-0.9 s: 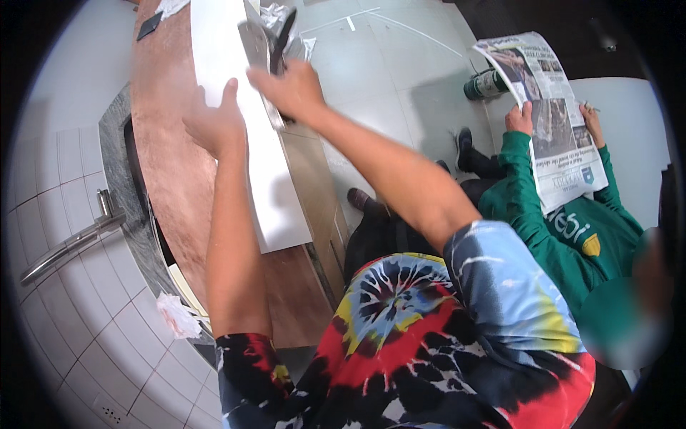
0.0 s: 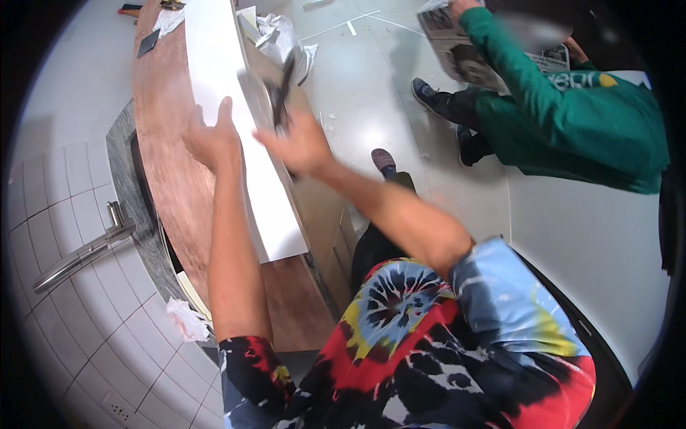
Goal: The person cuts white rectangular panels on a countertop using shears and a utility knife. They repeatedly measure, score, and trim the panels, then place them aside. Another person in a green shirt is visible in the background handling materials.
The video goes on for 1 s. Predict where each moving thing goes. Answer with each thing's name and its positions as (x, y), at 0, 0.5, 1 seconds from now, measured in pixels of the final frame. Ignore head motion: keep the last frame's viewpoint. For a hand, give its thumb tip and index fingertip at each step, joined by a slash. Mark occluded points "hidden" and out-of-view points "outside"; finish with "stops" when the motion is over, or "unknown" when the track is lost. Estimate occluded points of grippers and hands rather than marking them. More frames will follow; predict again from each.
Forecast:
metal hand plane with dark handle: (270, 105) (374, 145) (344, 34)
left hand: (227, 101)/(200, 109) (265, 101)/(212, 99) (246, 131)/(193, 119)
right hand: (258, 143)/(276, 134) (365, 187)/(379, 169) (341, 67)/(343, 61)

